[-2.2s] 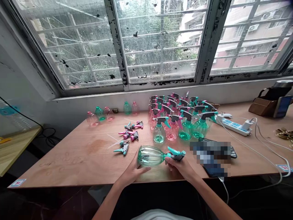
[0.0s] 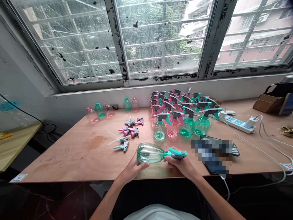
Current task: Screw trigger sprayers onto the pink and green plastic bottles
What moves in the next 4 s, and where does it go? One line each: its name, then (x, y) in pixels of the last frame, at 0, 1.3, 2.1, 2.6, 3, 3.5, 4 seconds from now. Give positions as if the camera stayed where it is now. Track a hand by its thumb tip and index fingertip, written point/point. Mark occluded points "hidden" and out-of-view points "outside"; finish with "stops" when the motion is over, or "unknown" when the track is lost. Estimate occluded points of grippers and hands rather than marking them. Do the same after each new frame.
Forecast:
left hand: (150, 162)/(146, 143) (151, 163)/(142, 140) (150, 164)/(143, 141) (149, 164)/(140, 140) stops

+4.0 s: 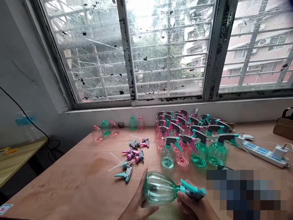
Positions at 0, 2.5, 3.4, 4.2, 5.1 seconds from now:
teal and grey trigger sprayer: (193, 191) (192, 191) (194, 193) (196, 191) (198, 188)
right hand: (178, 192)/(179, 195) (179, 191)/(179, 198) (180, 193)/(182, 196) (180, 192)/(182, 191) (184, 189)/(184, 188)

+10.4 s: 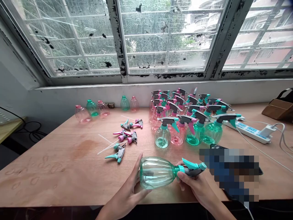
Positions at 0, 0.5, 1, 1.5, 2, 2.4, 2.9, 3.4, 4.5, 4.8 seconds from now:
left hand: (150, 188)/(139, 154) (150, 191)/(141, 155) (150, 194)/(141, 157) (149, 196)/(141, 158) (150, 196)/(140, 157) (150, 190)/(141, 156) stops

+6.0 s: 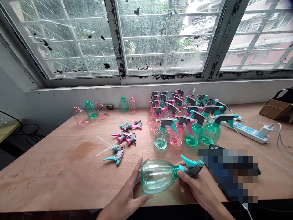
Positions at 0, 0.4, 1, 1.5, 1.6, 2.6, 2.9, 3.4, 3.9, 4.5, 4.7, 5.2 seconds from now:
left hand: (149, 194)/(140, 158) (150, 196)/(141, 158) (149, 187)/(141, 156) (151, 188)/(142, 155) (150, 185)/(140, 154) (150, 187)/(141, 155) (150, 192)/(143, 157) stops

